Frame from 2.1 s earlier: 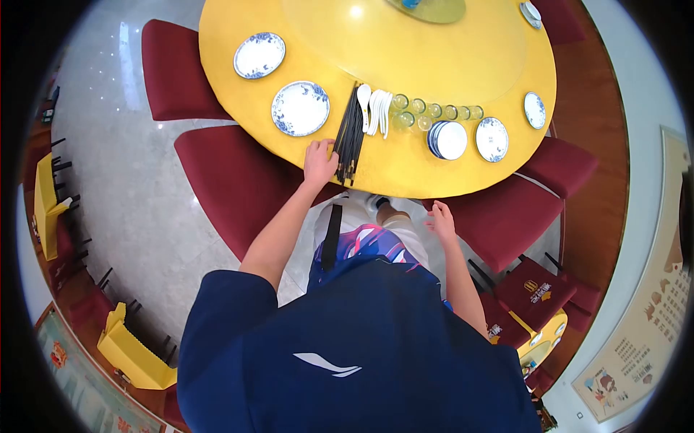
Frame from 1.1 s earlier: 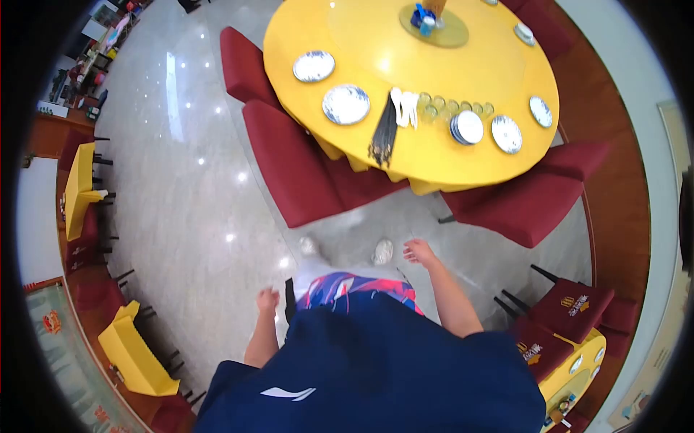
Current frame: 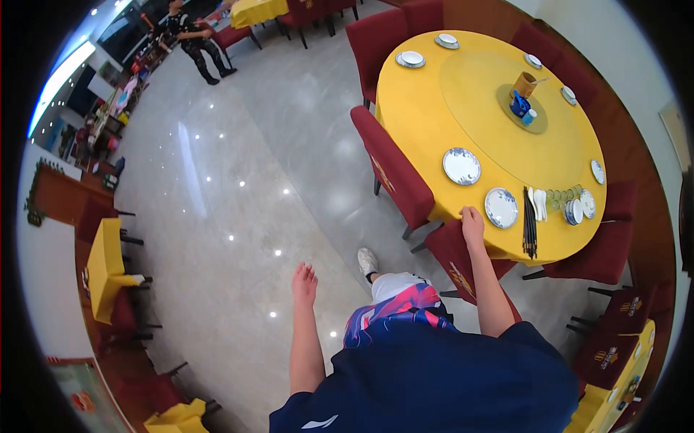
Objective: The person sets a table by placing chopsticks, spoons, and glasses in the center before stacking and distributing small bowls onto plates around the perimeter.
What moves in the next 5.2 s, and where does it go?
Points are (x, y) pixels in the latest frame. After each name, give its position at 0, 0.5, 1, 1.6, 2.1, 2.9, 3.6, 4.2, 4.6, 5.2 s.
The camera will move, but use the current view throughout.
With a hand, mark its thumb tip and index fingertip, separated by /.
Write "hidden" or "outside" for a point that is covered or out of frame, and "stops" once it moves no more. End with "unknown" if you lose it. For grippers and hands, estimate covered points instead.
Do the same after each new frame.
small white bowl with blue pattern: (411, 57) (411, 57) (411, 57) (411, 57) (416, 55) (431, 27) (449, 36) (454, 40) (481, 31) (532, 56)
small white bowl with blue pattern: (447, 39) (447, 39) (447, 39) (447, 39) (447, 39) (447, 39) (447, 39) (452, 41) (481, 32) (532, 56)
left hand: (303, 266)/(304, 263) (268, 262)/(272, 264) (248, 149)/(250, 149) (273, 72)/(274, 73) (285, 60)/(285, 63) (363, 7)/(364, 10) outside/(395, 2) outside (450, 1)/(450, 4) (500, 13)/(499, 16)
right hand: (466, 208)/(464, 214) (382, 122)/(385, 127) (353, 93)/(356, 99) (408, 60)/(403, 63) (411, 61)/(407, 61) (426, 31)/(422, 31) (442, 38)/(437, 38) (447, 40)/(448, 46) (475, 33)/(475, 34) (527, 56)/(526, 58)

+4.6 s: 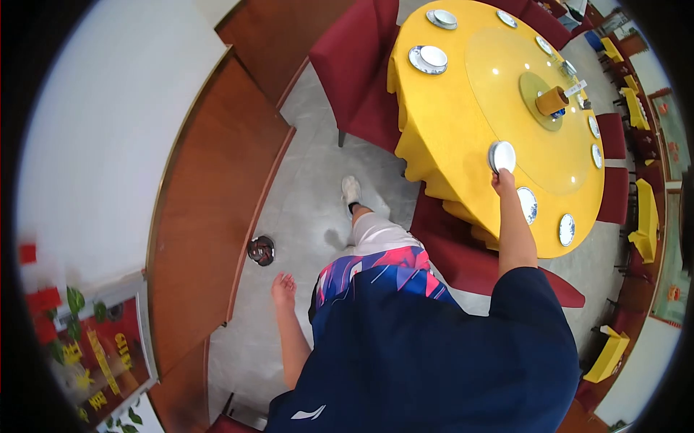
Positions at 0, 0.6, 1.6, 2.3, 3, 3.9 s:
small white bowl with blue pattern: (504, 157) (441, 58) (442, 58) (441, 64) (445, 62) (449, 13)
small white bowl with blue pattern: (500, 157) (438, 59) (440, 59) (439, 65) (443, 63) (447, 13)
small white bowl with blue pattern: (432, 56) (432, 56) (432, 56) (435, 65) (440, 56) (445, 10)
left hand: (279, 274)/(282, 271) (269, 131)/(274, 134) (359, 15)/(371, 10) (353, 22)/(357, 22) outside outside
right hand: (498, 168)/(497, 168) (444, 70)/(445, 72) (441, 65)/(442, 73) (436, 71)/(438, 79) (436, 65)/(437, 69) (445, 17)/(448, 21)

